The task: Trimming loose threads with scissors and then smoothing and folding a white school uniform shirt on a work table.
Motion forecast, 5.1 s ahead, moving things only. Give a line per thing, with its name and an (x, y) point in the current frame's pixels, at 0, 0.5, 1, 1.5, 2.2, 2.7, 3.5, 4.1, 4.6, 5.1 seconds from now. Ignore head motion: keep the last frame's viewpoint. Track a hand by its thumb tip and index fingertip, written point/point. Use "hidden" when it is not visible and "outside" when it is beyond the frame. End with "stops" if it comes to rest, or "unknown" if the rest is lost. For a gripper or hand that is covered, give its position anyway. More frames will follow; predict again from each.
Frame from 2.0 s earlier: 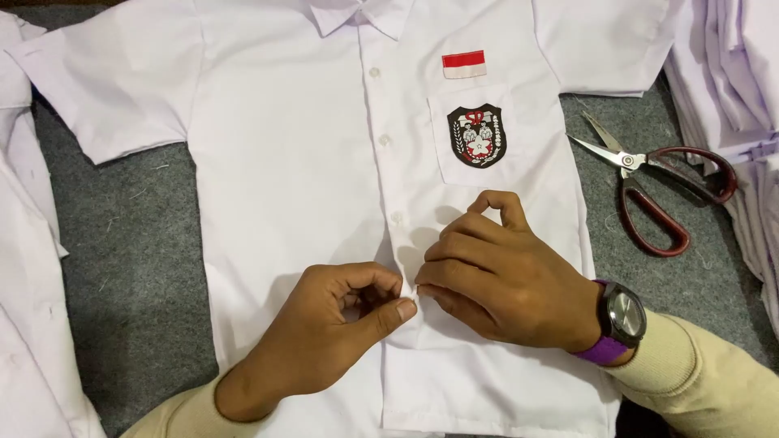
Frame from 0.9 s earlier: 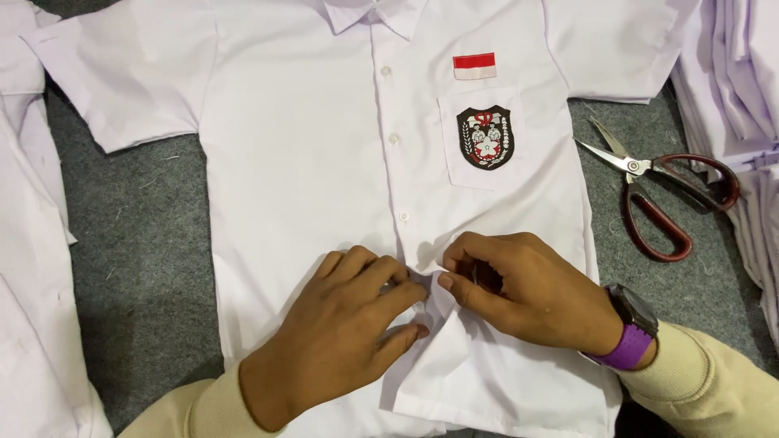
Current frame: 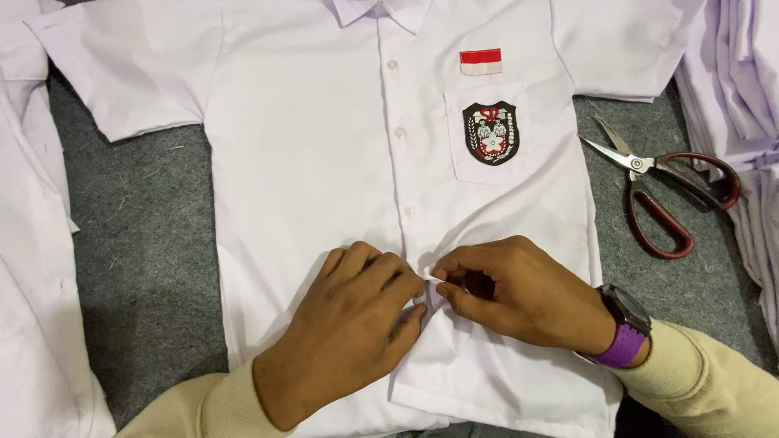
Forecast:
left hand: (422, 306)/(414, 294) (423, 308)/(417, 302) (420, 308)/(416, 302) (417, 310)/(419, 308) (412, 300)/(409, 306) (412, 301)/(409, 308) (417, 306)/(413, 308) (414, 304)/(407, 305) (416, 300)/(391, 268) (421, 310)/(400, 272)
right hand: (442, 293)/(438, 288) (444, 307)/(434, 307) (435, 314)/(433, 304) (437, 310)/(429, 305) (435, 312)/(424, 293) (431, 314)/(426, 294) (428, 308)/(426, 304) (424, 314)/(425, 291) (429, 309)/(426, 300) (459, 307)/(449, 285)

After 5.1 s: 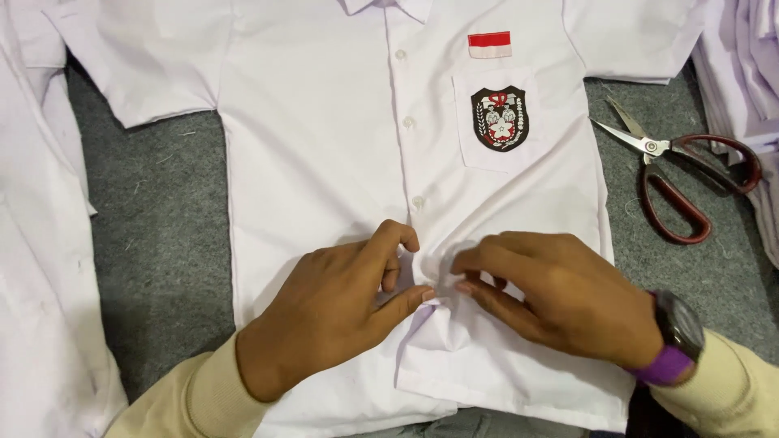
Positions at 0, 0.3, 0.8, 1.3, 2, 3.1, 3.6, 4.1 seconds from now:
white short-sleeved school uniform shirt: (414, 178) (415, 182) (428, 222) (425, 208) (424, 212) (412, 182) stops
left hand: (429, 295)/(408, 258) (424, 413)/(439, 355) outside outside outside unknown
right hand: (467, 292)/(457, 270) (518, 405)/(510, 376) outside/(607, 426) outside/(611, 422) (478, 97)/(460, 54) outside outside outside

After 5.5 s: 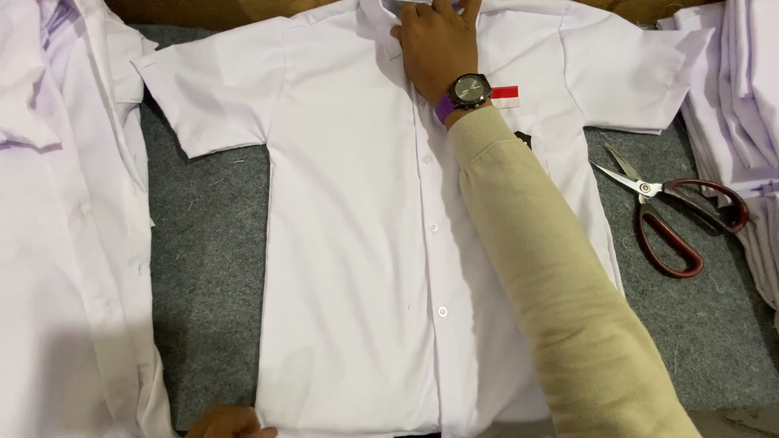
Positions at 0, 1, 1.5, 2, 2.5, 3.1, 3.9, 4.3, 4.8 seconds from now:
left hand: (278, 435)/outside (466, 424)/(490, 405) (458, 412)/(487, 415) (455, 390)/(476, 407) outside/(484, 414) (432, 113)/(418, 73) (293, 64)/(275, 36) (453, 118)/(431, 72) (413, 107)/(394, 67)
right hand: (395, 24)/(412, 27) (386, 22)/(409, 22) (382, 6)/(414, 26) (381, 8)/(413, 24) outside (441, 103)/(438, 73) (498, 68)/(508, 40) (473, 89)/(477, 49) (537, 45)/(522, 48)

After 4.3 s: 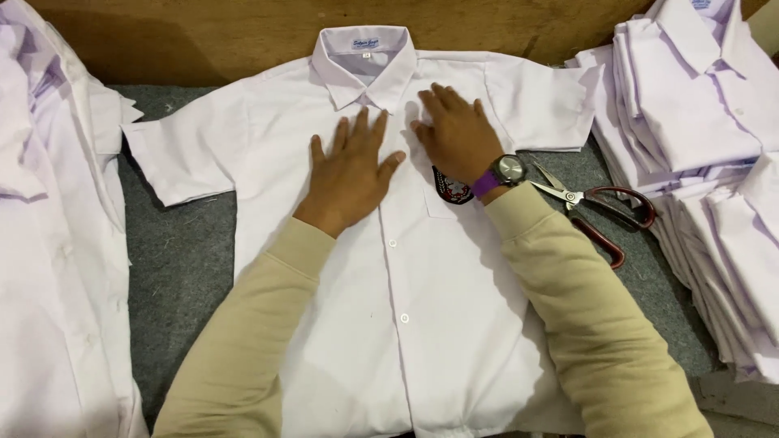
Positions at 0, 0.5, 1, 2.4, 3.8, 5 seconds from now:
left hand: (401, 151)/(380, 114) (367, 143)/(348, 111) (455, 228)/(455, 200) (484, 266)/(493, 222) (413, 141)/(412, 122) (268, 99)/(235, 79)
right hand: (419, 125)/(419, 93) (464, 88)/(453, 91) (440, 145)/(450, 154) (392, 145)/(439, 151) (499, 111)/(490, 117) (519, 94)/(523, 75)

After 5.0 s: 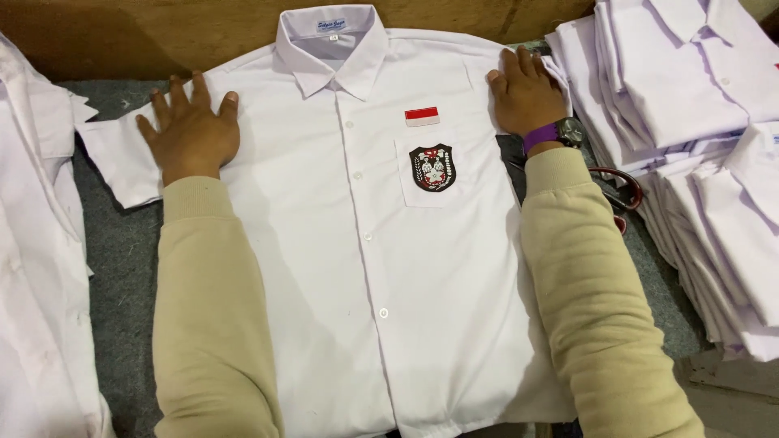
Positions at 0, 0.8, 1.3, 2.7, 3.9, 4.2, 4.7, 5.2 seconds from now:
left hand: (228, 92)/(193, 72) (327, 79)/(341, 51) (495, 114)/(503, 108) (503, 89)/(498, 96) (470, 92)/(460, 62) (470, 84)/(453, 55) (464, 73)/(450, 45) (346, 184)/(359, 135)
right hand: (497, 75)/(502, 55) (515, 116)/(530, 158) (521, 180)/(530, 197) (575, 385)/(605, 424) (476, 189)/(481, 154) (452, 240)/(475, 184) (497, 409)/(524, 328) (420, 274)/(410, 228)

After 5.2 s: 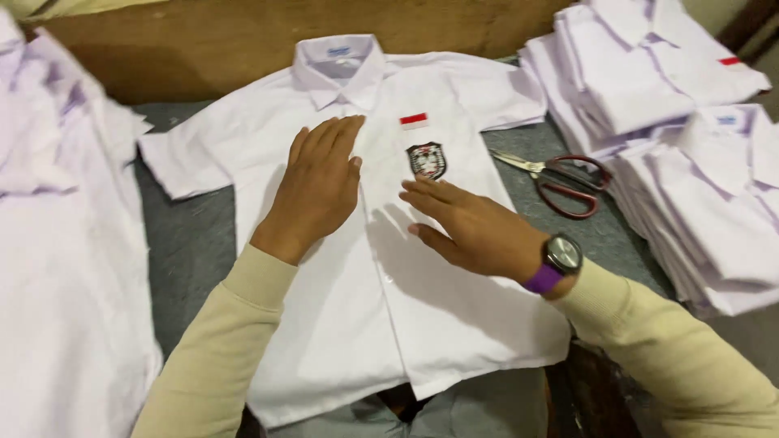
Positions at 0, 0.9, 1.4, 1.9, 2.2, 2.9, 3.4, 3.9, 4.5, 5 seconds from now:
left hand: (351, 161)/(361, 123) outside outside/(425, 374) (403, 430)/(422, 358) (405, 437)/(406, 350) (328, 383)/(305, 321) (338, 331)/(344, 301) (371, 352)/(381, 346) (315, 405)/(331, 398) (321, 386)/(337, 390)
right hand: (411, 228)/(403, 195) (339, 228)/(326, 196) stops

